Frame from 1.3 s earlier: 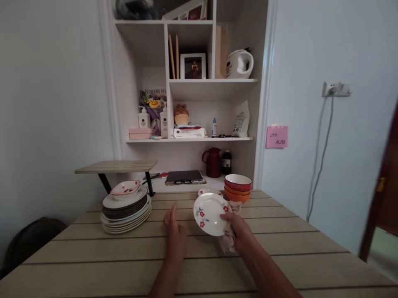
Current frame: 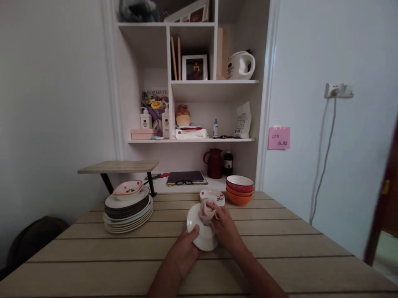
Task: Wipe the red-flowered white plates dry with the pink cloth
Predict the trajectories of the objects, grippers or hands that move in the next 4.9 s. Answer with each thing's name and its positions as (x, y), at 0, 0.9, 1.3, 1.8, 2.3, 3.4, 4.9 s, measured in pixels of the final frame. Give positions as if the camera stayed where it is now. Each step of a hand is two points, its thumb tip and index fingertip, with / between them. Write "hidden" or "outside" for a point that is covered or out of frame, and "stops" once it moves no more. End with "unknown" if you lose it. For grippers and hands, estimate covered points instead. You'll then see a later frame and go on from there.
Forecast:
small white plate with red flowers: (203, 227) (192, 215) (198, 221) (197, 225) (202, 231) (184, 220) (190, 216)
pink cloth: (208, 212) (194, 218) (202, 212) (198, 216) (198, 211) (203, 213) (207, 220)
left hand: (202, 226)/(206, 220) (189, 218)/(193, 208) (191, 218)/(196, 211) (184, 219)/(195, 216) (191, 218)/(201, 216) (177, 218)/(183, 213) (183, 213)/(190, 210)
right hand: (214, 218)/(207, 205) (198, 228)/(190, 218) (209, 219)/(199, 214) (205, 224)/(194, 219) (205, 217)/(196, 213) (207, 221)/(198, 219) (208, 220)/(203, 213)

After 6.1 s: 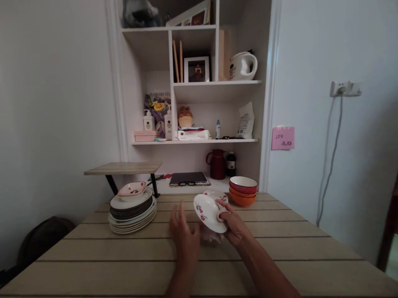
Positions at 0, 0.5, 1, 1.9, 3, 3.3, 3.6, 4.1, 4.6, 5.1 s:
small white plate with red flowers: (211, 213) (202, 223) (194, 221) (195, 223) (195, 223) (202, 229) (193, 223) (200, 228) (197, 222) (187, 222)
pink cloth: (211, 236) (208, 249) (227, 213) (198, 228) (197, 233) (200, 220) (202, 224) (199, 220) (194, 231) (200, 233)
left hand: (196, 222)/(184, 205) (195, 216)/(201, 212) (187, 216)/(193, 211) (190, 217)/(197, 215) (190, 217)/(199, 215) (193, 217)/(202, 213) (186, 215)/(196, 210) (189, 216)/(199, 211) (184, 216)/(201, 214) (175, 214)/(190, 209)
right hand: (220, 217)/(216, 201) (214, 222)/(209, 205) (231, 205)/(235, 197) (205, 239)/(191, 230) (210, 243)/(194, 238) (210, 230)/(196, 221) (210, 233)/(200, 230) (210, 231)/(196, 221) (204, 238)/(190, 230) (209, 239)/(199, 235)

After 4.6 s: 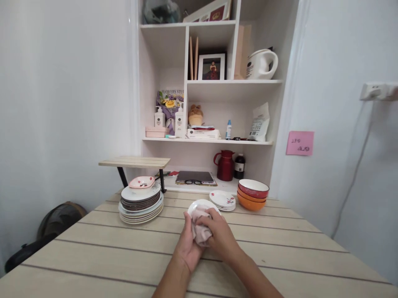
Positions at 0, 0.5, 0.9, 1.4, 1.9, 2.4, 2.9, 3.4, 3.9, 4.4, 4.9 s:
small white plate with red flowers: (204, 220) (194, 219) (211, 232) (206, 225) (196, 222) (210, 230) (208, 230) (202, 226) (195, 222) (205, 227) (199, 224)
pink cloth: (201, 228) (207, 231) (210, 218) (199, 232) (209, 228) (211, 217) (201, 226) (203, 239) (211, 223) (206, 236) (205, 232)
left hand: (192, 212)/(208, 212) (183, 209)/(197, 207) (195, 214)/(214, 213) (189, 213)/(209, 214) (183, 212)/(200, 207) (192, 213)/(210, 211) (189, 213)/(208, 213) (188, 213)/(207, 214) (179, 212)/(195, 207) (190, 213)/(208, 213) (183, 212)/(203, 210)
right hand: (211, 237)/(196, 227) (215, 239)/(205, 233) (220, 229)/(207, 217) (211, 242)/(195, 229) (219, 236)/(207, 228) (220, 228)/(208, 214) (213, 237)/(197, 221) (212, 244)/(200, 235) (220, 231)/(209, 222) (212, 236)/(196, 216) (212, 222)/(207, 227)

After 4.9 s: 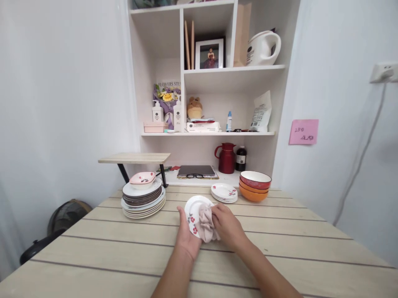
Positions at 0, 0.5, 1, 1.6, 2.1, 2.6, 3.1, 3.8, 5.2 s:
small white plate with red flowers: (200, 217) (205, 219) (200, 214) (202, 216) (215, 228) (201, 214) (209, 219) (210, 221) (206, 220)
pink cloth: (207, 224) (200, 219) (203, 223) (213, 213) (206, 215) (205, 224) (216, 214) (215, 216) (214, 209)
left hand: (184, 205)/(204, 203) (188, 206)/(206, 206) (186, 204)/(205, 204) (187, 204)/(205, 201) (198, 206)/(216, 206) (187, 204)/(205, 203) (194, 205)/(212, 203) (194, 206)/(212, 204) (189, 206)/(208, 204)
right hand: (213, 214)/(209, 219) (207, 221)/(199, 213) (212, 223)/(205, 219) (221, 214)/(210, 202) (212, 215)/(201, 203) (205, 219)/(199, 216) (220, 211)/(208, 207) (221, 213)/(208, 210) (220, 216)/(207, 207)

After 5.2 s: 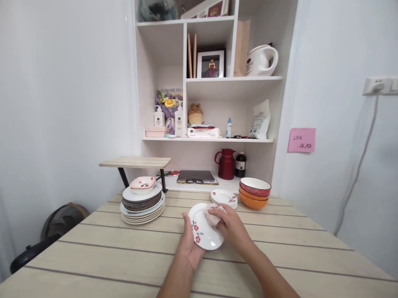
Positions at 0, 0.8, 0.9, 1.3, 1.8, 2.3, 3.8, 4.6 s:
small white plate with red flowers: (206, 227) (206, 226) (201, 223) (206, 225) (202, 224) (198, 217) (200, 218) (220, 239)
pink cloth: (214, 216) (214, 213) (212, 215) (199, 228) (219, 214) (219, 220) (220, 214) (227, 204)
left hand: (189, 212)/(209, 211) (190, 212)/(208, 209) (184, 212)/(201, 207) (188, 213)/(208, 212) (192, 212)/(202, 209) (187, 211)/(194, 206) (191, 214)/(190, 209) (204, 215)/(201, 206)
right hand: (220, 223)/(207, 213) (218, 221)/(207, 211) (217, 223)/(205, 213) (207, 232)/(192, 223) (221, 213)/(217, 204) (216, 209)/(211, 205) (208, 218)/(214, 204) (223, 207)/(218, 203)

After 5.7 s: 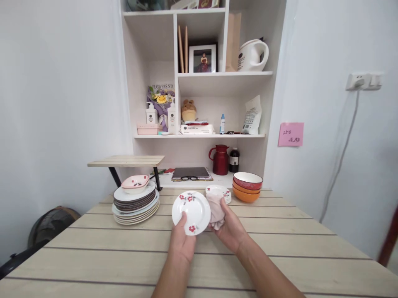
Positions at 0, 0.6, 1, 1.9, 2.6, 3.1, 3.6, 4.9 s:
small white plate with red flowers: (192, 213) (190, 214) (204, 220) (205, 220) (192, 218) (191, 215) (197, 215) hidden
pink cloth: (215, 210) (210, 207) (198, 220) (198, 215) (199, 218) (219, 230) (214, 233) hidden
left hand: (188, 211)/(188, 205) (186, 210)/(188, 206) (191, 208)/(203, 206) (190, 207)/(204, 206) (183, 208)/(193, 205) (182, 210)/(188, 206) (189, 209)/(196, 205) unknown
right hand: (217, 197)/(205, 200) (210, 208)/(204, 202) (208, 224)/(192, 216) (205, 224)/(191, 213) (207, 227)/(192, 218) (208, 213)/(205, 213) (204, 216)/(203, 216) unknown

